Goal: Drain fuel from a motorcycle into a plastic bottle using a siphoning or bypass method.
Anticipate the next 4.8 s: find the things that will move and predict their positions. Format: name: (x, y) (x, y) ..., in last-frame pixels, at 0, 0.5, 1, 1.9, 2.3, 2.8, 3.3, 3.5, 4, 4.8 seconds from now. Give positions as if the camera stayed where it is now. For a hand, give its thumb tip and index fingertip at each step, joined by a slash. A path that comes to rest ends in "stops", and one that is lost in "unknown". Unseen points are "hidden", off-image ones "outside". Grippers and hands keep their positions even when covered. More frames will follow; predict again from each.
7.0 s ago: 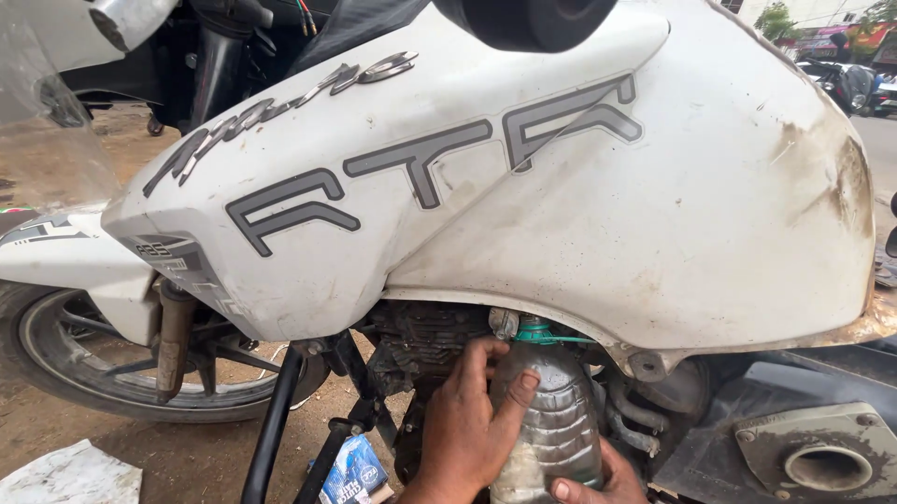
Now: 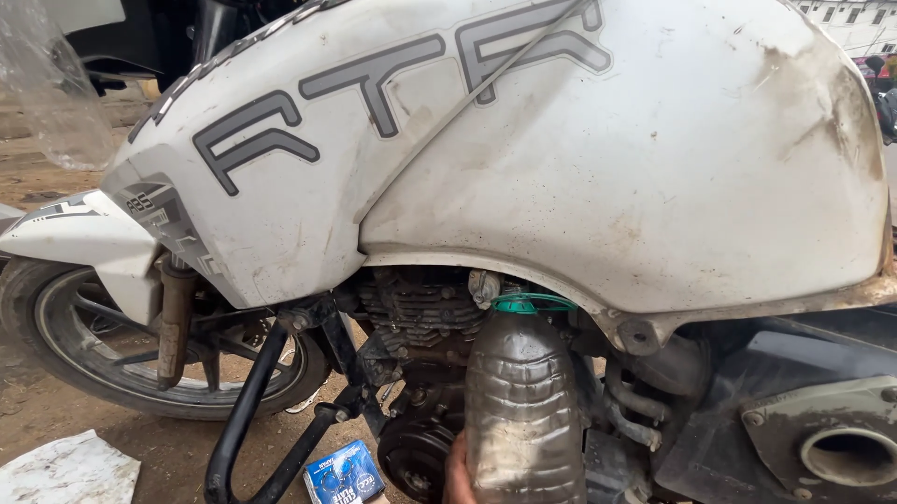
clear ribbed plastic bottle with green neck and handle: hidden (520, 491) (520, 478) (525, 482) (528, 496) (539, 480) (527, 484) (524, 482) (525, 503) (521, 479)

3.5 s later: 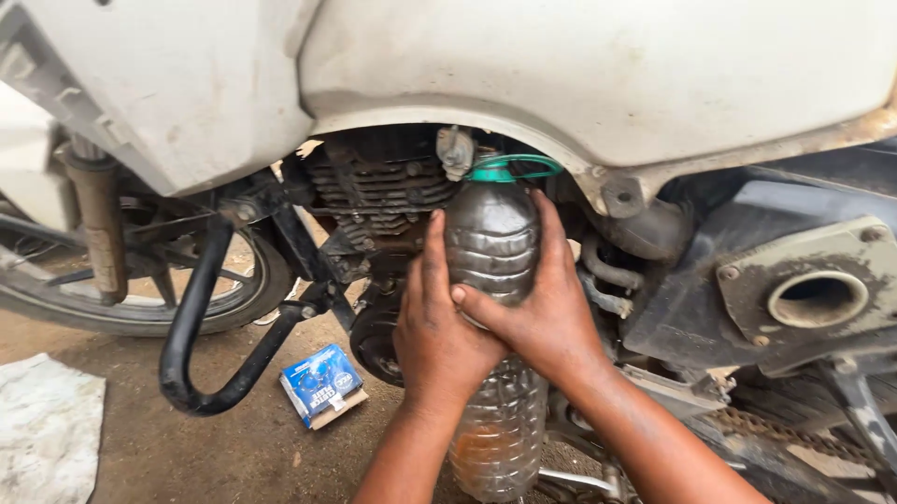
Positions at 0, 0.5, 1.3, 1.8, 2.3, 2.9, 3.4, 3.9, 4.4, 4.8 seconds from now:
clear ribbed plastic bottle with green neck and handle: (496, 333) (499, 353) (493, 333) (492, 336) (493, 338) (491, 333) stops
left hand: (508, 307)/(431, 215) (510, 320)/(429, 221) (516, 328)/(423, 218) stops

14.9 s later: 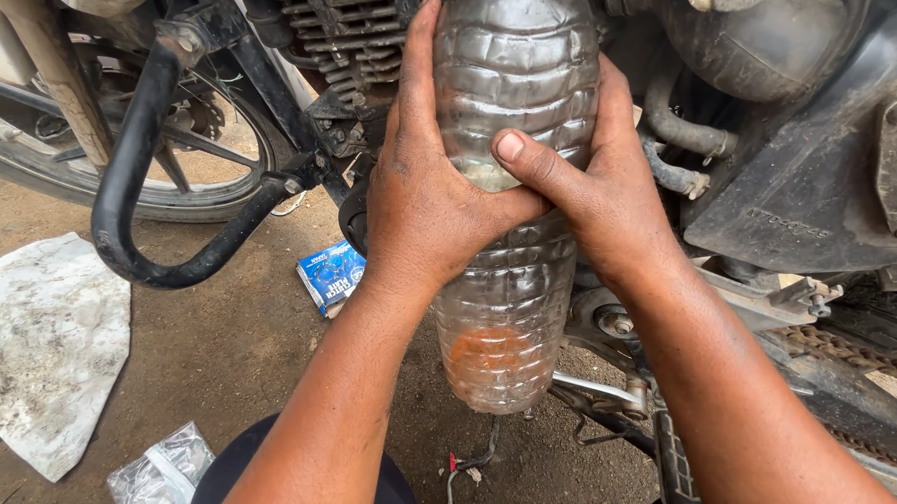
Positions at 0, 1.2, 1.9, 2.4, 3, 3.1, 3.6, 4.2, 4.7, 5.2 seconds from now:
left hand: (551, 186)/(424, 11) (556, 187)/outside (556, 185)/outside (553, 189)/(428, 6) (553, 189)/(425, 12) (552, 189)/(424, 11) (550, 190)/(424, 13) (549, 190)/(420, 13) stops

